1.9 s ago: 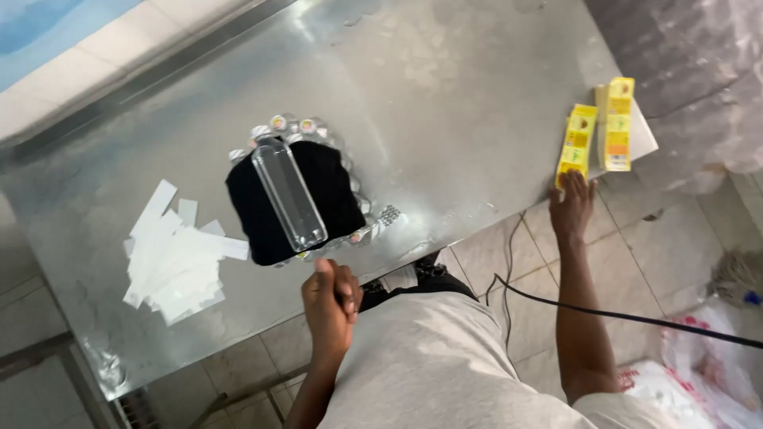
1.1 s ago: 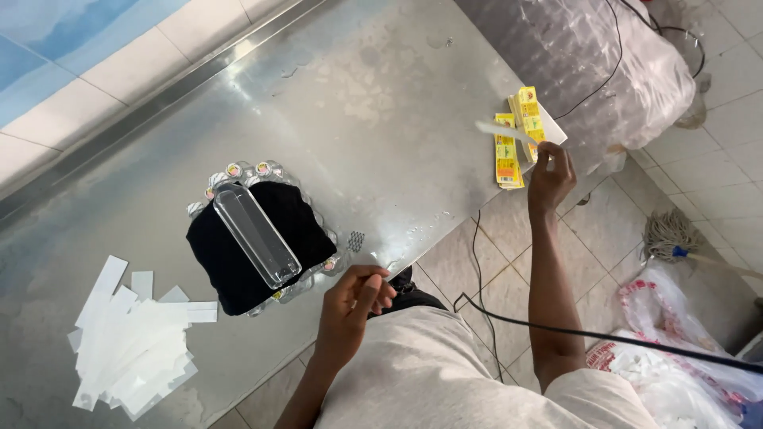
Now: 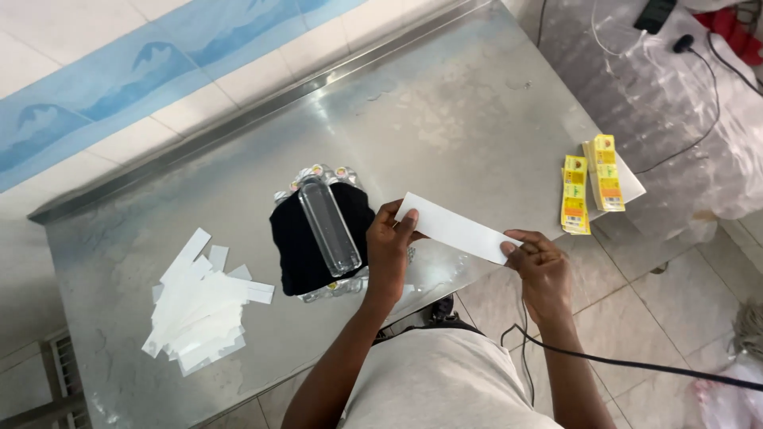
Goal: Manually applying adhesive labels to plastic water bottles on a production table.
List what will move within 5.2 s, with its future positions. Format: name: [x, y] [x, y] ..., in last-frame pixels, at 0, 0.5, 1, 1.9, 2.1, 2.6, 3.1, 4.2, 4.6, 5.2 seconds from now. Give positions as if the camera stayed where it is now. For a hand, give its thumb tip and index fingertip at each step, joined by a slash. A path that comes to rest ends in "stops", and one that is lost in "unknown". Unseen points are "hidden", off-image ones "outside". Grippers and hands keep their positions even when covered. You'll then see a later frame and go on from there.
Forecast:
yellow adhesive label: [459, 230] [407, 242] [422, 251] [372, 245] [340, 255] [284, 274] [355, 228] [339, 243] stops
white label backing strip: [459, 230] [407, 239] [400, 243] [359, 258] [336, 272] [242, 291] [224, 295] hidden hidden hidden
left hand: [414, 212]/[412, 200] [383, 241]/[385, 227] [372, 241]/[374, 226] [313, 285]/[333, 250] [337, 300]/[326, 260] [191, 312]/[206, 313] [192, 293]/[174, 286] [322, 254]/[312, 250] [327, 247]/[318, 248] [329, 245]/[316, 236]
right hand: [507, 248]/[509, 235] [394, 244]/[395, 222] [429, 218]/[423, 219] [382, 252]/[379, 246] [333, 279]/[327, 271] [322, 273]/[318, 267] [381, 243]/[379, 231] [354, 234]/[362, 237] [356, 236]/[364, 237] [358, 241]/[371, 236]

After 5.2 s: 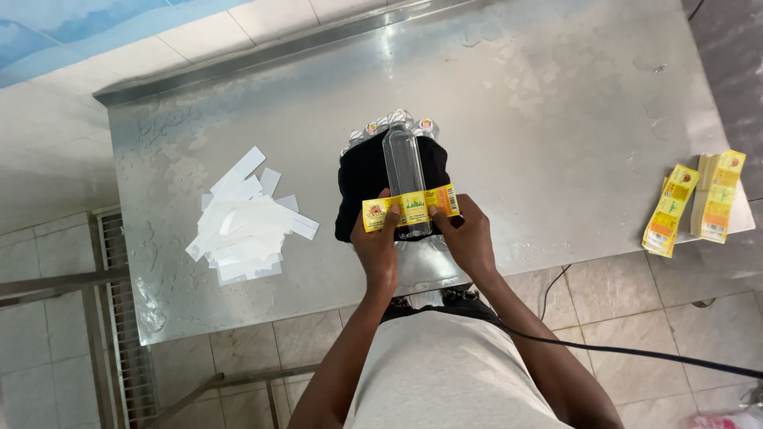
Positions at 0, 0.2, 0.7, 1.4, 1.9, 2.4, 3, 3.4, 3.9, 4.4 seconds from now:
clear plastic water bottle: [405, 175] [403, 174] [375, 166] [256, 273] [288, 225] [284, 280] [205, 413] outside outside hidden
yellow adhesive label: [411, 207] [407, 201] [410, 214] [322, 276] [261, 276] [237, 299] outside outside outside hidden
left hand: [400, 205]/[385, 191] [396, 202]/[382, 194] [344, 207]/[294, 166] [255, 258]/[189, 244] [271, 282]/[167, 249] [273, 304]/[226, 291] [249, 388]/[206, 397] outside outside unknown
right hand: [430, 208]/[442, 205] [409, 219]/[437, 211] [406, 251]/[419, 209] [303, 300]/[295, 238] [282, 265]/[289, 208] [274, 319]/[264, 260] outside outside [359, 263]/[342, 246] [476, 257]/[476, 251]

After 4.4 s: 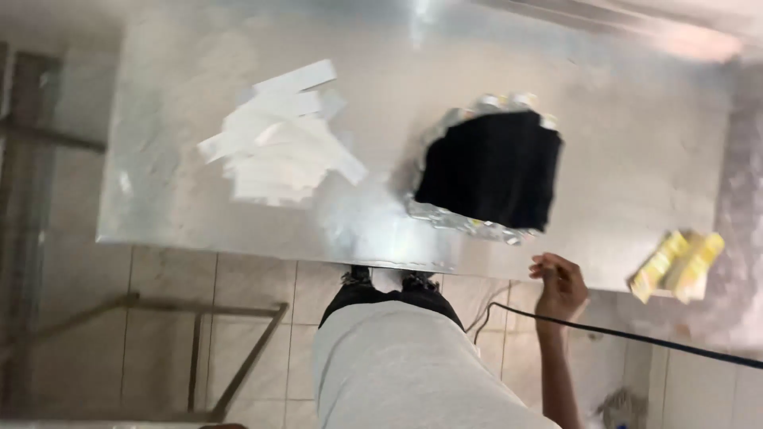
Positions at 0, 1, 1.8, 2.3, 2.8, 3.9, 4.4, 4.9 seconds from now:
clear plastic water bottle: hidden [596, 245] [535, 161] [548, 161] stops
yellow adhesive label: hidden [678, 271] [678, 271] [678, 271] [663, 264] outside [679, 254] [635, 241]
white label backing strip: hidden hidden hidden hidden hidden outside [717, 260] [607, 201]
right hand: [541, 261]/[543, 255] [563, 248]/[591, 244] [520, 134]/[545, 137] [637, 231]/[644, 226] [631, 293]/[636, 279] [735, 279]/outside [649, 242]/[665, 224] [628, 258]/[616, 254]

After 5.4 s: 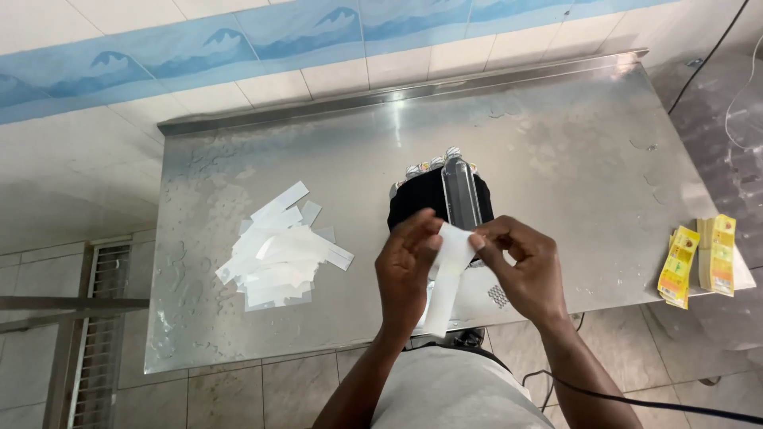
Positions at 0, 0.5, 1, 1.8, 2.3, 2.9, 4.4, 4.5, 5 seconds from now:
clear plastic water bottle: [460, 193] [460, 193] [460, 193] [460, 193] [460, 207] [458, 208] [459, 197] stops
yellow adhesive label: [453, 256] [432, 244] [365, 243] [360, 263] [464, 301] [462, 283] [471, 230] [476, 226] [468, 226]
white label backing strip: [441, 292] [393, 261] [293, 257] [290, 241] hidden hidden hidden hidden hidden
left hand: [431, 239]/[429, 221] [405, 281]/[411, 244] [260, 262]/[275, 266] [359, 267]/[360, 261] [443, 295]/[446, 287] [438, 279]/[436, 268] [458, 235]/[441, 227] [459, 235]/[440, 227] [449, 235]/[430, 226]
right hand: [475, 236]/[475, 240] [412, 266]/[409, 257] [420, 242]/[415, 238] [414, 288]/[400, 262] [447, 157]/[441, 166] [443, 160]/[468, 157] [494, 230]/[491, 235] [493, 224]/[493, 232] [480, 226]/[484, 228]

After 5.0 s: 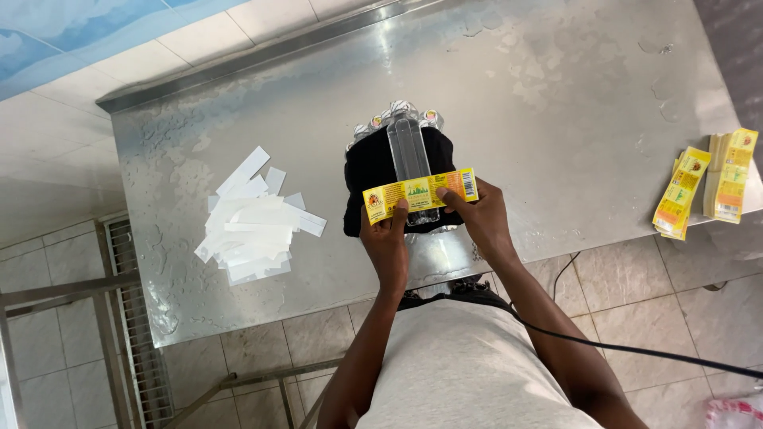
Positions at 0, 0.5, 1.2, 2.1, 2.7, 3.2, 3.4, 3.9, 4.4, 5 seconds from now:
clear plastic water bottle: [409, 158] [409, 158] [412, 162] [426, 184] [469, 213] [399, 283] [340, 372] outside outside outside
yellow adhesive label: [420, 194] [419, 195] [412, 190] [493, 187] [517, 243] [328, 327] [288, 424] outside outside hidden
left hand: [405, 202]/[385, 192] [405, 204]/[388, 195] [408, 198]/[399, 200] [424, 157]/[365, 149] [502, 193]/[416, 150] [390, 353]/[360, 352] [333, 424]/[281, 422] outside outside outside
right hand: [435, 190]/[444, 188] [436, 192]/[445, 188] [419, 200]/[440, 182] [484, 231]/[496, 189] [519, 265]/[497, 170] [381, 317]/[405, 251] outside/[320, 364] outside outside outside

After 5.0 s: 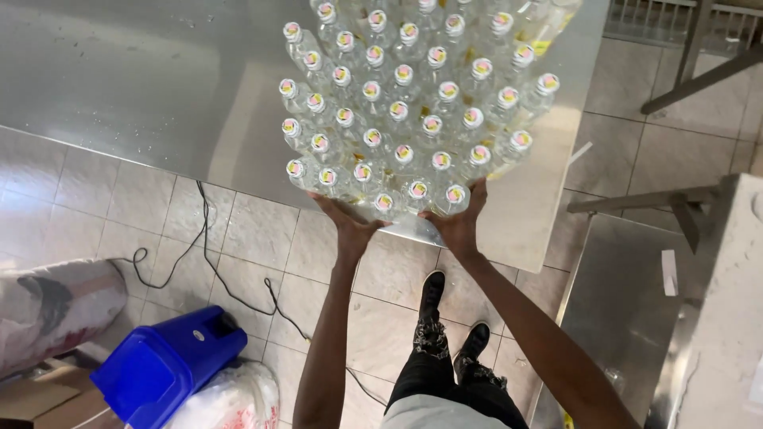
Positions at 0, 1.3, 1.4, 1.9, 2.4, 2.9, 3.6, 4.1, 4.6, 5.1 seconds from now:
left hand: [393, 220]/[315, 190] [364, 161]/[363, 129] [413, 181]/[417, 153] outside outside outside outside outside outside outside
right hand: [420, 215]/[481, 177] [385, 231]/[399, 193] [456, 284]/[455, 254] outside outside outside outside outside outside outside

